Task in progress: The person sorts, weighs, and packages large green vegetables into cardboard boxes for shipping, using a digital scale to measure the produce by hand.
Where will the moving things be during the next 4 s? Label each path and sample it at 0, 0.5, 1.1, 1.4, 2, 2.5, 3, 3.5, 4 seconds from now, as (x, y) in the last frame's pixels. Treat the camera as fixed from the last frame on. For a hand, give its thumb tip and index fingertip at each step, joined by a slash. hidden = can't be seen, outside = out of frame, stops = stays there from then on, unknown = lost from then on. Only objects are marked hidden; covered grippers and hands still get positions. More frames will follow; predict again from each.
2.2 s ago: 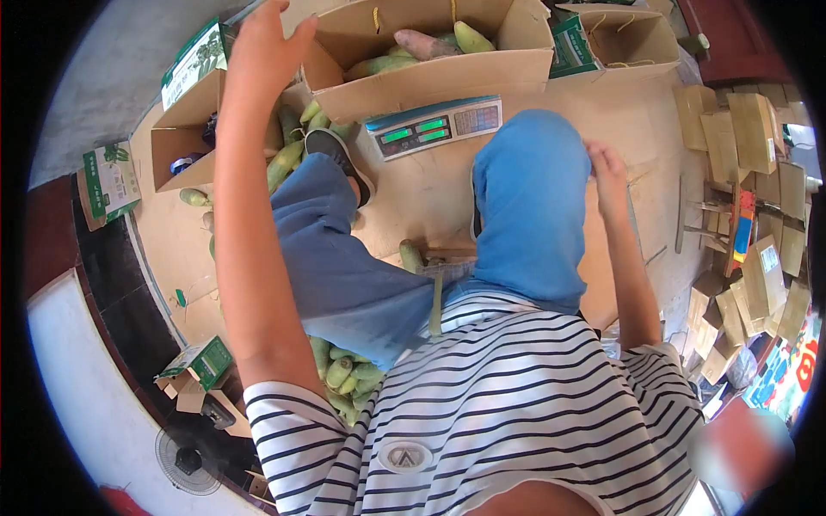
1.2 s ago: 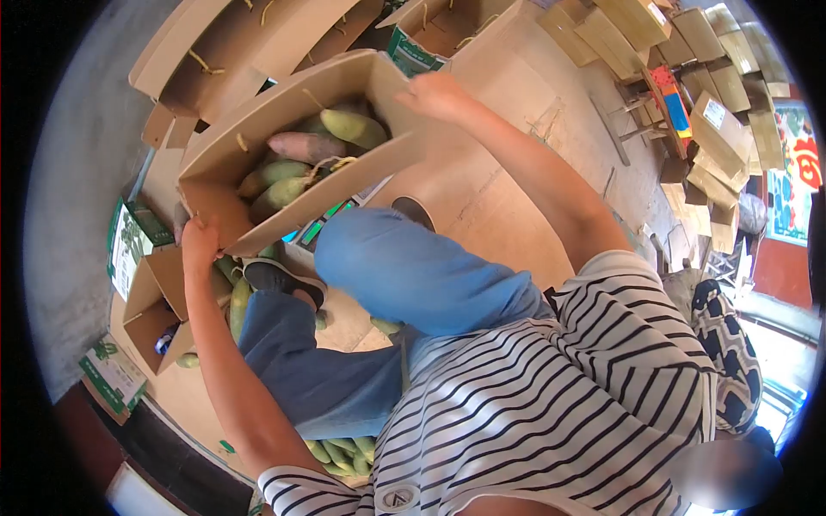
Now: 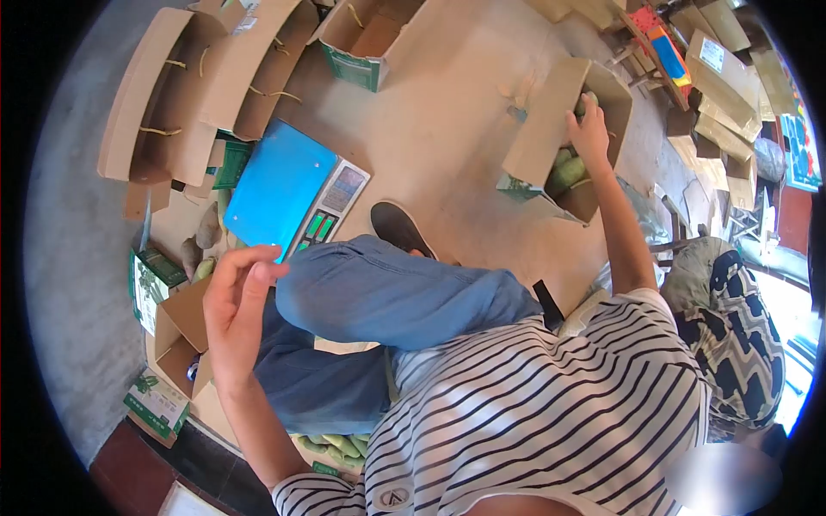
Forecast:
cardboard box with green and purple radishes: (568, 139) (550, 196) stops
cardboard box with yellow handles: (368, 36) (375, 17) (428, 82) (445, 89) (262, 141) (257, 166) stops
left hand: (263, 261)/(274, 252) (253, 272)/(252, 270) (246, 297)/(243, 290) (241, 305)/(236, 296) (243, 325)/(231, 316) (239, 324)/(230, 318) (246, 303)/(236, 297) (243, 349)/(235, 342) (395, 428)/(388, 425)
right hand: (572, 110)/(585, 95) (365, 74)/(364, 58) (380, 153)/(380, 140) (462, 117)/(456, 104) (251, 237)/(244, 228) (131, 307)/(123, 290) unknown

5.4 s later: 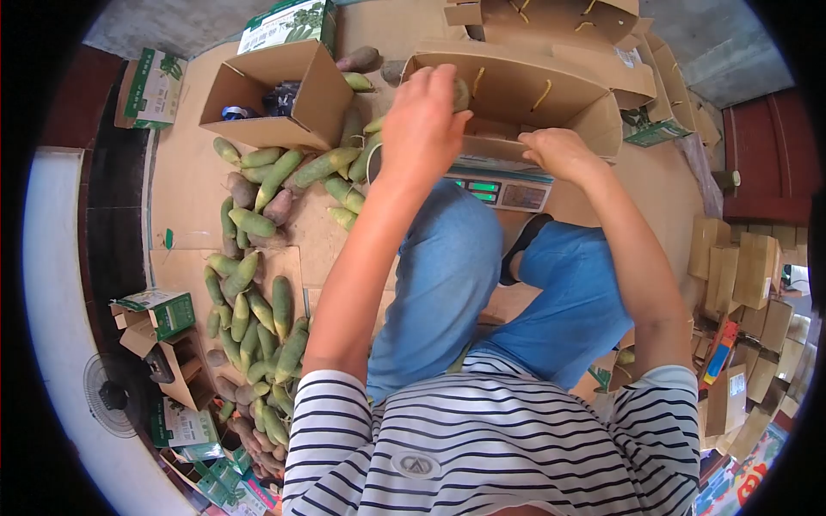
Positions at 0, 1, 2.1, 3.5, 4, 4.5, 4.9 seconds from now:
pale green radish: hidden (360, 372) (473, 123) hidden hidden hidden hidden
green radish: hidden hidden hidden (296, 349) (452, 97) hidden hidden
left hand: (463, 113)/(448, 70) (359, 343)/(351, 342) (422, 115)/(413, 102) (307, 347)/(301, 357) (453, 133)/(433, 78) (315, 321)/(305, 319) (355, 362)/(336, 377)
right hand: (528, 154)/(531, 147) (518, 155)/(522, 150) (529, 157)/(532, 148) (521, 157)/(518, 144) (524, 158)/(526, 147) (519, 162)/(517, 152) (516, 160)/(511, 150)

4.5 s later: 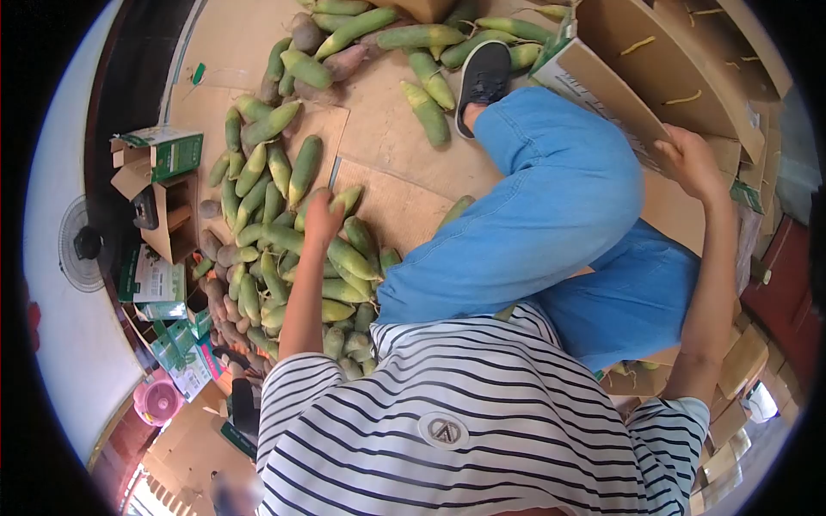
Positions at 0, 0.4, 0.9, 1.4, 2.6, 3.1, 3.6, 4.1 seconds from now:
green radish with long root: (348, 258) (340, 250) (404, 135) (651, 95) stops
green radish: hidden hidden hidden hidden hidden (349, 269) (350, 264) (389, 155)
left hand: (343, 199)/(331, 193) (366, 257)/(338, 266) (418, 173)/(412, 164) (613, 110)/(611, 76) (356, 233)/(346, 236) (363, 281)/(343, 286) (364, 262)/(356, 274) (396, 181)/(392, 175)

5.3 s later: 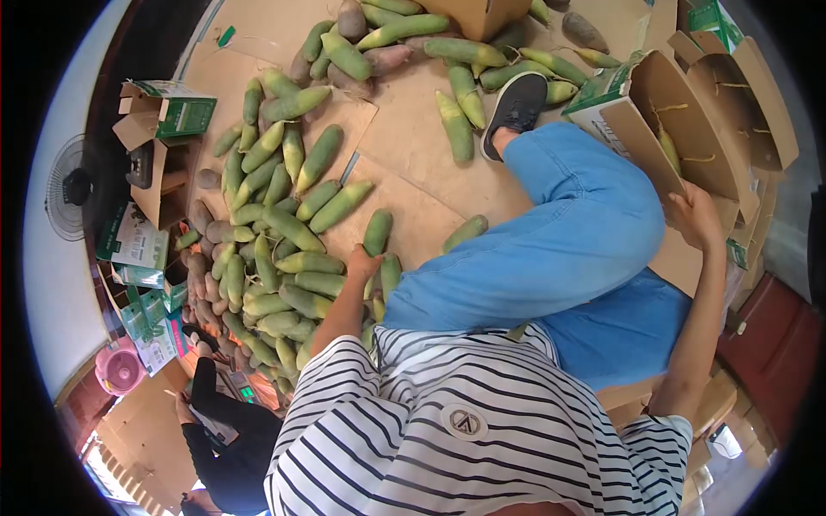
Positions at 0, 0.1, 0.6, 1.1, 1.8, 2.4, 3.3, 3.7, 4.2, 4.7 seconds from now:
long green radish: (377, 237) (377, 238) (379, 239) (427, 177) (666, 160) stops
left hand: (382, 257)/(361, 248) (382, 258)/(361, 249) (387, 258)/(365, 253) (439, 206)/(423, 190) (625, 132)/(607, 84) unknown

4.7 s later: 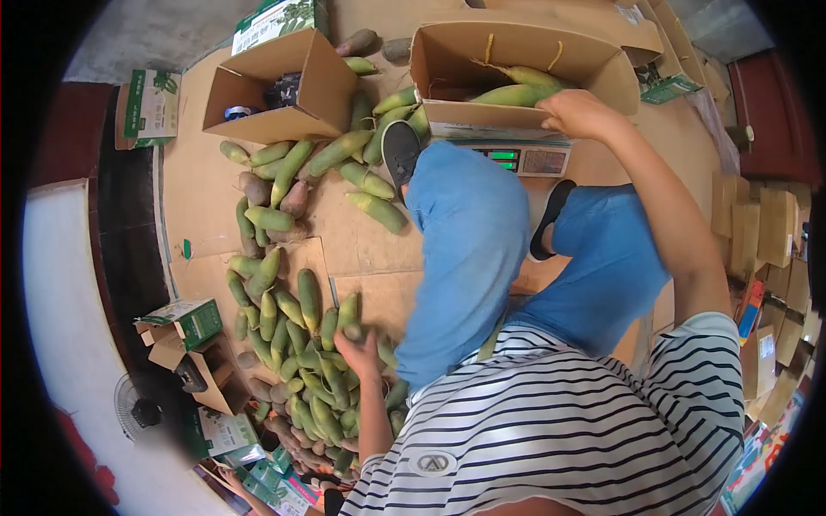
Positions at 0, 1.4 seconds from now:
left hand: (373, 334)/(343, 327) (380, 300)/(372, 299)

